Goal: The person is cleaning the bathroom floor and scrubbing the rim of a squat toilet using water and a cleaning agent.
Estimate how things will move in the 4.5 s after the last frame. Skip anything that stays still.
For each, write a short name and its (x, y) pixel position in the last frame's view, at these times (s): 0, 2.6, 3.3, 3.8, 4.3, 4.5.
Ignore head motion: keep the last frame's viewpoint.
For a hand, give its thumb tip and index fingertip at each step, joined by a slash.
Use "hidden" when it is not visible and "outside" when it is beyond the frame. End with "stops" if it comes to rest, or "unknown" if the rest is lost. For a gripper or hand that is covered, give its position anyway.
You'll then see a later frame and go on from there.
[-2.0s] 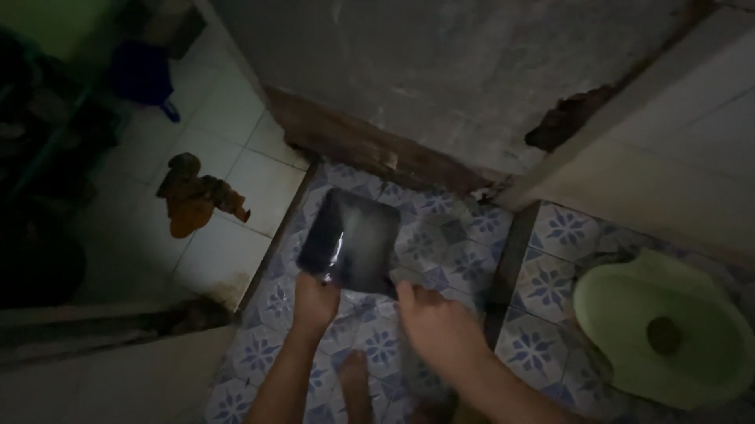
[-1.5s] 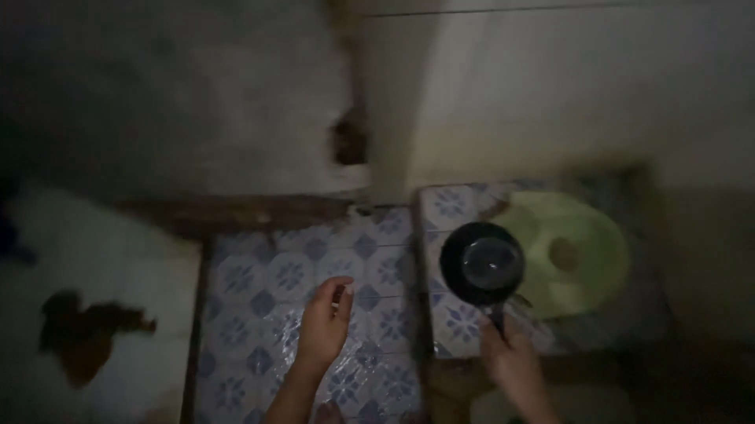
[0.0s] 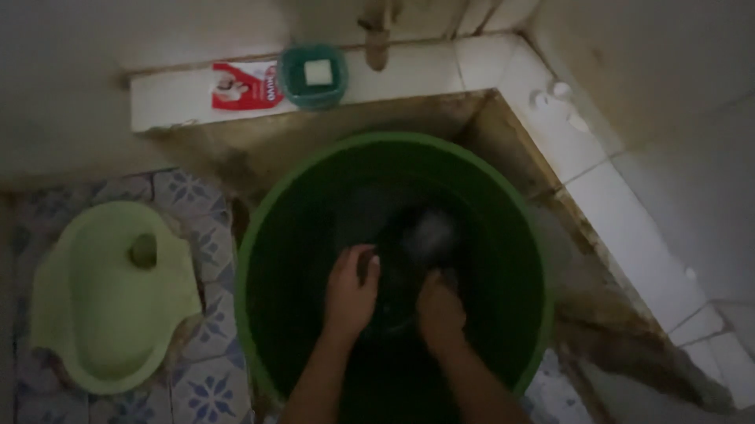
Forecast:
black plastic water dipper: (425, 236) hidden outside outside outside outside
left hand: (377, 258)/(371, 251) outside outside outside outside outside

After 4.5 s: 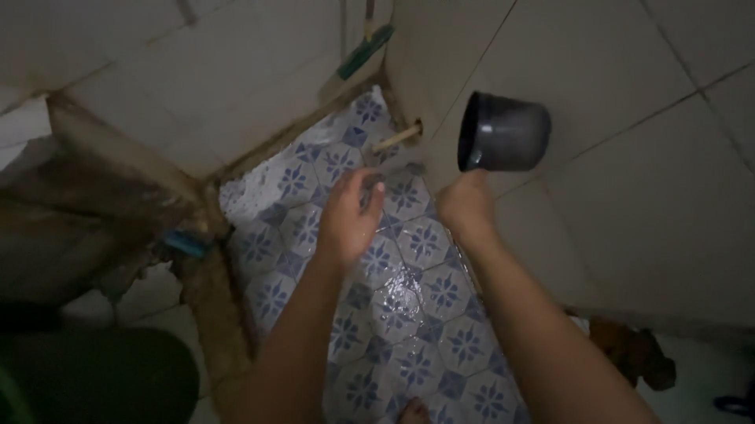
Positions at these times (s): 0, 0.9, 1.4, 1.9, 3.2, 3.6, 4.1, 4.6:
black plastic water dipper: (504, 133) (123, 208) outside outside hidden (429, 152) (482, 96) (456, 59)
left hand: (381, 188)/(372, 174) (123, 278)/(119, 269) outside outside (276, 182)/(276, 175) (340, 123)/(339, 119) (387, 65)/(381, 56) (314, 80)/(310, 70)
right hand: (451, 188)/(468, 187) (183, 255)/(202, 259) outside outside unknown

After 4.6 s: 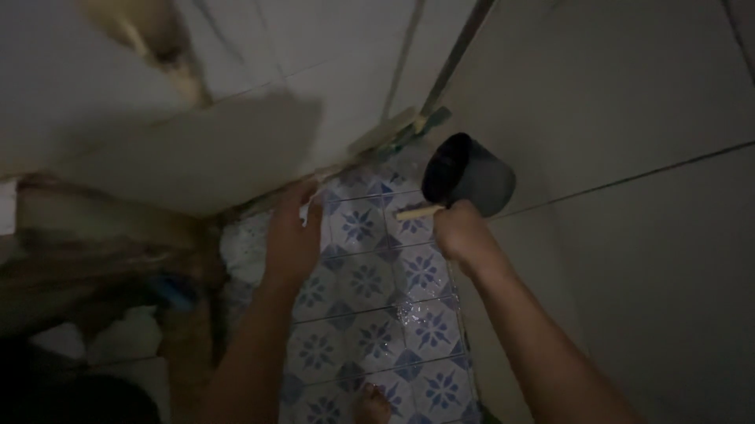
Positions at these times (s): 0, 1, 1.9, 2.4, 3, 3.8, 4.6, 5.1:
black plastic water dipper: (468, 175) (308, 147) outside outside outside outside outside hidden
left hand: (316, 200)/(313, 183) (241, 248)/(241, 230) outside outside outside outside outside outside
right hand: (439, 215)/(435, 228) (325, 246)/(340, 224) outside outside outside outside outside outside

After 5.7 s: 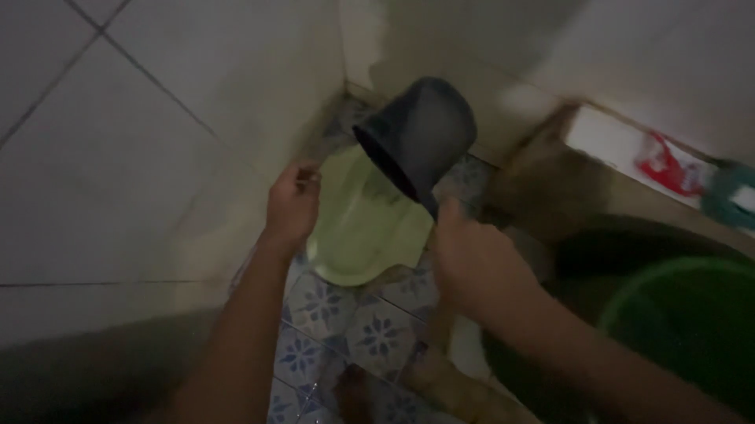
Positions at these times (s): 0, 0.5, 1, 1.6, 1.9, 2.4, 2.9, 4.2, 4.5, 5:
black plastic water dipper: (416, 137) (696, 242) (585, 377) (627, 320) (586, 236) (511, 184) (493, 127) (664, 355) hidden hidden
purple cleaning agent sachet: (418, 353) (418, 353) (418, 353) (418, 353) (418, 353) (418, 353) (418, 353) (418, 353) (418, 353) (430, 337)
left hand: (313, 177)/(318, 168) (476, 227)/(476, 217) (496, 276)/(495, 266) (520, 265)/(524, 254) (533, 217)/(533, 207) (467, 184)/(463, 169) (454, 179)/(449, 167) (402, 287)/(398, 288) (379, 281)/(380, 278) (413, 279)/(418, 276)
right hand: (449, 255)/(453, 209) (653, 351)/(668, 353) (608, 421)/outside (708, 413)/(701, 409) (653, 323)/(654, 321) (533, 250)/(549, 255) (508, 238)/(521, 209) (456, 340)/(465, 329) (442, 335)/(443, 331) (431, 333)/(430, 325)

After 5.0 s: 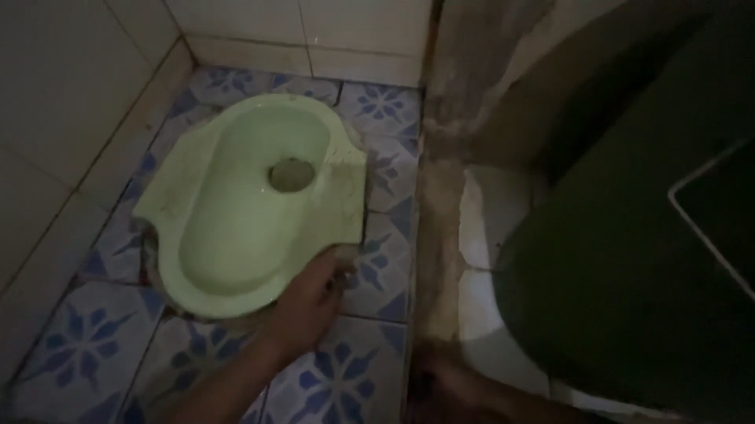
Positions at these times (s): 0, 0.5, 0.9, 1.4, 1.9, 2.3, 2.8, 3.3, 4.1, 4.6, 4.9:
purple cleaning agent sachet: (420, 384) (431, 321) (339, 244) (255, 126) (109, 4) (163, 53) (216, 88) (213, 57) (341, 88) (319, 68) (87, 127)
left hand: (339, 276)/(347, 266) (378, 310)/(379, 311) (352, 280)/(339, 287) (257, 183)/(241, 163) (134, 84)/(148, 97) (110, 142)/(124, 149) (145, 103)/(147, 97) (158, 110)/(157, 107) (161, 118)/(161, 120) (128, 122)/(127, 119) outside
right hand: (419, 374)/(413, 361) (429, 314)/(421, 298) (360, 255)/(372, 244) (269, 159)/(278, 168) (147, 91)/(165, 75) (193, 98)/(206, 105) (232, 104)/(238, 111) (216, 52)/(228, 79) (352, 118)/(358, 99) (322, 65)/(338, 80) (99, 125)/(125, 143)

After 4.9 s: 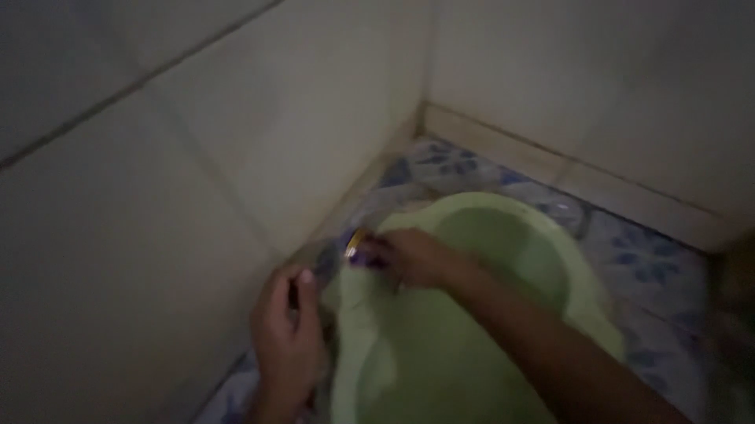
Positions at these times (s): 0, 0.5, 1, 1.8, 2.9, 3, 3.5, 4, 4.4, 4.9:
purple cleaning agent sachet: (368, 251) (295, 308) (367, 196) (690, 418) (701, 369) (723, 395) outside outside outside outside
left hand: (307, 275)/(308, 276) (185, 347)/(199, 342) (203, 333)/(215, 333) (584, 351)/(583, 357) (617, 352)/(612, 353) (625, 354)/(618, 352) (580, 369)/(574, 361) (461, 406)/(461, 389) (317, 423)/(324, 408) outside/(243, 414)
right hand: (372, 244)/(375, 252) (307, 308)/(318, 299) (368, 202)/(389, 209) (690, 406)/(676, 389) (698, 353)/(692, 366) (725, 381)/(705, 394) outside outside outside outside

